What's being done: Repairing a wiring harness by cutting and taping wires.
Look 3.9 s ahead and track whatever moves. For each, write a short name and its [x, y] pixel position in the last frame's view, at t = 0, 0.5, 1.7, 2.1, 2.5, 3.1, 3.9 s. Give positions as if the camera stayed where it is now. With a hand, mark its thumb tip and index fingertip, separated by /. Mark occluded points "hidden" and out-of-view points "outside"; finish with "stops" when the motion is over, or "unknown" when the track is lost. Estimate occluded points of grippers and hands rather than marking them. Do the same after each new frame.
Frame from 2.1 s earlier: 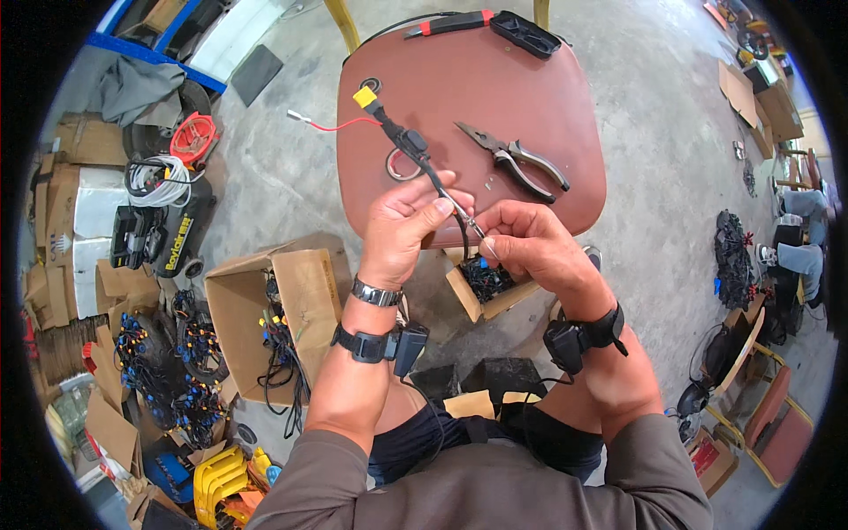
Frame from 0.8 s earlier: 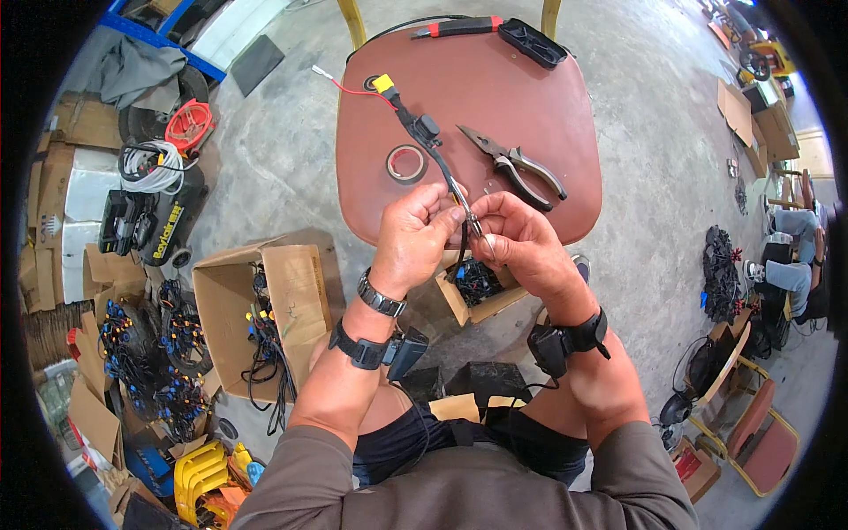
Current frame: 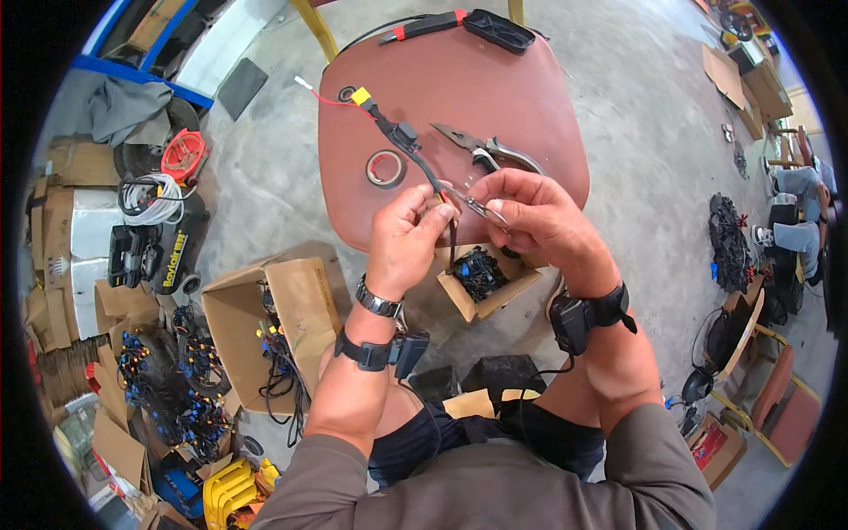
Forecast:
black wiring harness with yellow connector and fuse holder: [412, 150] [402, 148] [392, 150] [393, 151] [400, 152] [413, 158] [416, 156]
small silver scissors: [474, 205] [454, 214] [451, 215] [447, 214] [450, 214] [461, 216] [461, 221]
right hand: [494, 209]/[477, 199] [464, 236]/[458, 221] [468, 233]/[460, 228] [464, 232]/[456, 223] [467, 232]/[459, 215] [477, 234]/[466, 215] [474, 241]/[462, 221]

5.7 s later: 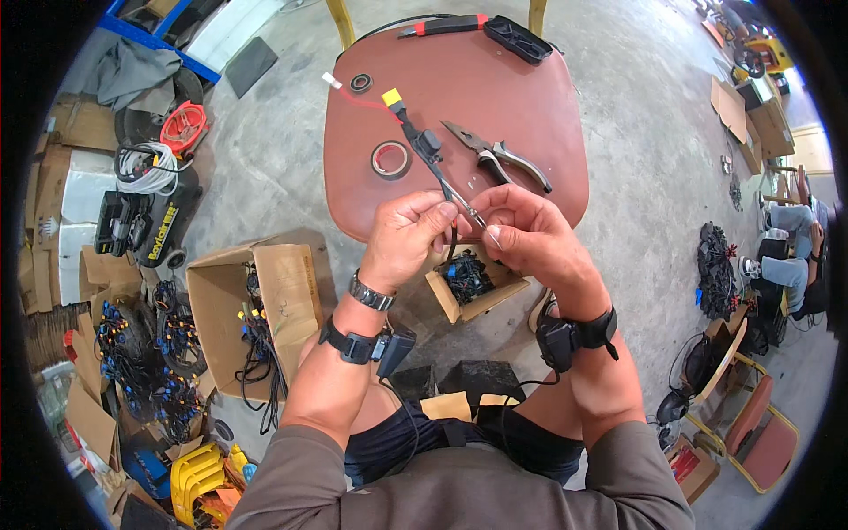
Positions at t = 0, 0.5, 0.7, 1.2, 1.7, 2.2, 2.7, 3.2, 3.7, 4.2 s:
black wiring harness with yellow connector and fuse holder: [428, 156] [426, 157] [468, 189] [405, 148] [406, 142] [406, 149] [400, 164] [404, 159] [401, 153] [405, 162]
small silver scissors: [474, 216] [469, 214] [481, 190] [481, 186] [458, 190] stops
left hand: [451, 206]/[463, 212] [455, 209]/[459, 218] [482, 238]/[488, 241] [424, 183]/[438, 186] [430, 188]/[438, 180] [430, 192]/[436, 196] [429, 208]/[436, 209] [435, 200]/[444, 201] [424, 198]/[429, 192] [400, 192]/[408, 180]
right hand: [491, 232]/[476, 209] [484, 231]/[468, 206] [502, 202]/[488, 182] [487, 212]/[479, 186] [467, 208]/[471, 179] [451, 227]/[459, 216] [455, 230]/[464, 224] [457, 229]/[457, 222] [451, 239]/[446, 248] [446, 258]/[444, 271]

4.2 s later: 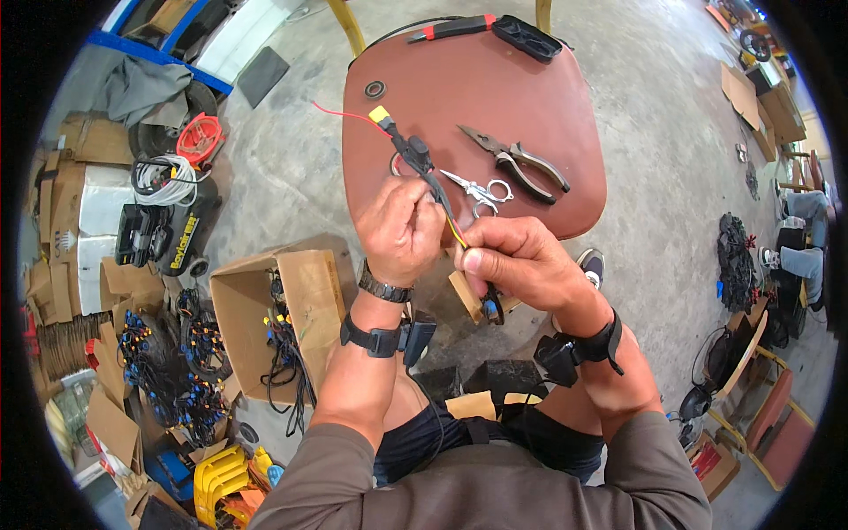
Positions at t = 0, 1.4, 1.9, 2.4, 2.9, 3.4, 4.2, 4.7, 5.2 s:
black wiring harness with yellow connector and fuse holder: [421, 167] [521, 129] [445, 170] [431, 197] [452, 205] [458, 197] [490, 173] [484, 164] [497, 174]
left hand: [418, 196]/[426, 185] [472, 238]/[485, 239] [432, 199]/[449, 179] [417, 196]/[430, 180] [444, 198]/[455, 187] [463, 204]/[471, 188] [490, 245]/[499, 218] [476, 228]/[480, 210] [484, 238]/[489, 227]
right hand: [466, 260]/[464, 273] [530, 209]/[520, 211] [498, 244]/[493, 254] [477, 258]/[479, 262] [487, 249]/[487, 233] [502, 233]/[501, 222] [510, 218]/[499, 202] [499, 227]/[501, 220] [500, 228]/[505, 233]

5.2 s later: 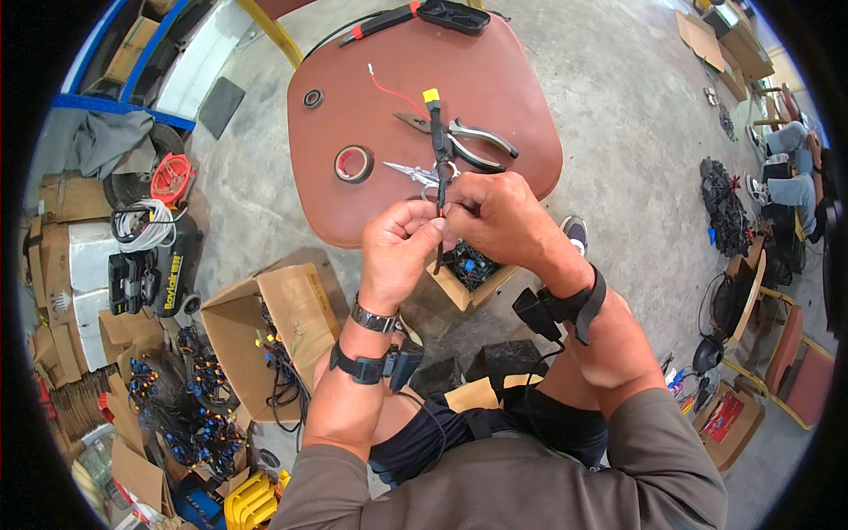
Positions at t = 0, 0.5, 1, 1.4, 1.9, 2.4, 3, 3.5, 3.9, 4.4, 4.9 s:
black wiring harness with yellow connector and fuse holder: [440, 156] [403, 135] [379, 124] [386, 116] [410, 125] [414, 126] [391, 123] [370, 135] [353, 144] [352, 142] [371, 142]
needle-nose pliers with black and grey handles: [454, 134] [452, 136] [519, 114] [442, 202] [442, 209] [443, 209] [434, 204] [414, 230] [399, 234] [404, 226] [413, 224]
left hand: [439, 223]/[443, 211] [388, 190]/[392, 190] [368, 178]/[376, 177] [363, 180]/[373, 166] [379, 192]/[389, 172] [389, 191]/[391, 179] [371, 193]/[373, 176] [344, 205]/[352, 188] [338, 213]/[344, 199] [340, 209]/[344, 189] [365, 215]/[369, 195]
right hand: [453, 210]/[460, 214] [484, 172]/[474, 134] [524, 142]/[489, 122] [446, 229]/[441, 221] [450, 235]/[449, 241] [449, 232]/[448, 242] [440, 221]/[434, 223] [433, 227]/[414, 249] [419, 234]/[407, 259] [411, 248]/[413, 254] [421, 239]/[419, 246]

